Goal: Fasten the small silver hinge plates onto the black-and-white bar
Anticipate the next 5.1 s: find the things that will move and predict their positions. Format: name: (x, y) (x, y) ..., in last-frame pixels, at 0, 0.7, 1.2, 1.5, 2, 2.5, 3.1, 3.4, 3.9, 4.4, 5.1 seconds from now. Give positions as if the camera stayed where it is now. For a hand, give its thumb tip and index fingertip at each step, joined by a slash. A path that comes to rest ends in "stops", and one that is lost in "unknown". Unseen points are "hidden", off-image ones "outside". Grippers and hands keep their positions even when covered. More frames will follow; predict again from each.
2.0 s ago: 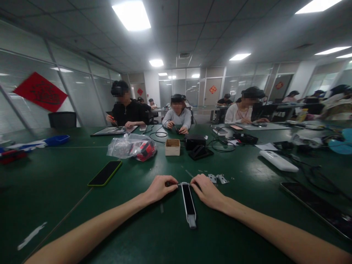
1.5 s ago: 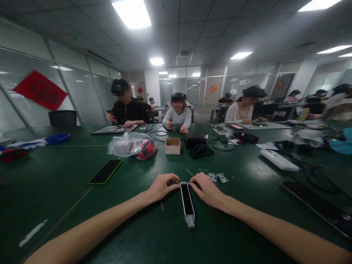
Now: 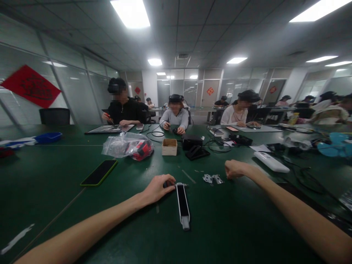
left hand: (175, 188)/(176, 183) (176, 190)/(175, 181) (177, 191)/(176, 188) (177, 191)/(176, 188) (173, 188)/(173, 188) (168, 187)/(168, 185) (169, 188)/(171, 187) (169, 189)/(171, 187) (172, 188)/(173, 187) stops
right hand: (232, 178)/(230, 177) (201, 177)/(202, 179) (177, 188)/(177, 190) (177, 188)/(177, 191) (177, 187)/(176, 190) (190, 185)/(187, 185) stops

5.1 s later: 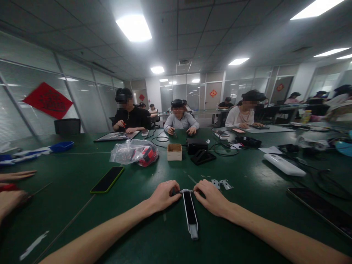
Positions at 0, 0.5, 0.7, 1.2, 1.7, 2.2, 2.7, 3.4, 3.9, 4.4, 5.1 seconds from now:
right hand: (195, 191)/(195, 194) (196, 191)/(195, 194) (196, 191)/(195, 194) (195, 191)/(195, 194) (196, 191)/(194, 194) (196, 191)/(194, 194) (217, 179)/(216, 179) (230, 179)/(227, 180) (226, 181)/(232, 183) (203, 187)/(206, 190) (197, 190)/(197, 192)

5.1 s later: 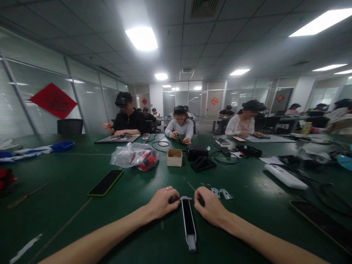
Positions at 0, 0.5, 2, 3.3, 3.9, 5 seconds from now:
right hand: (197, 198)/(196, 200) (191, 189)/(191, 190) (194, 199)/(191, 200) (195, 199)/(193, 202) stops

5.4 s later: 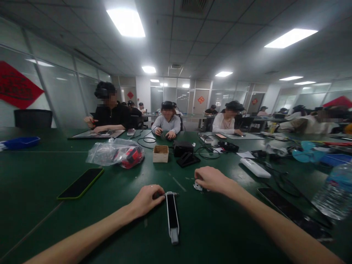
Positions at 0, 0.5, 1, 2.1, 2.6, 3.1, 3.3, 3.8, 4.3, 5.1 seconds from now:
right hand: (199, 181)/(197, 180) (217, 190)/(211, 185) (217, 191)/(214, 189) (215, 188)/(212, 188) (208, 179)/(211, 183) (204, 178)/(207, 185) (200, 183)/(200, 187) (199, 188)/(197, 189) (214, 184)/(212, 185) (209, 182)/(205, 182)

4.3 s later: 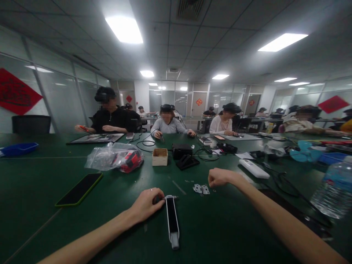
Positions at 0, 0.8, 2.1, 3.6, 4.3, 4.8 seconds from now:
right hand: (214, 185)/(213, 187) (209, 183)/(205, 183) (167, 200)/(167, 200) (179, 197)/(178, 198) stops

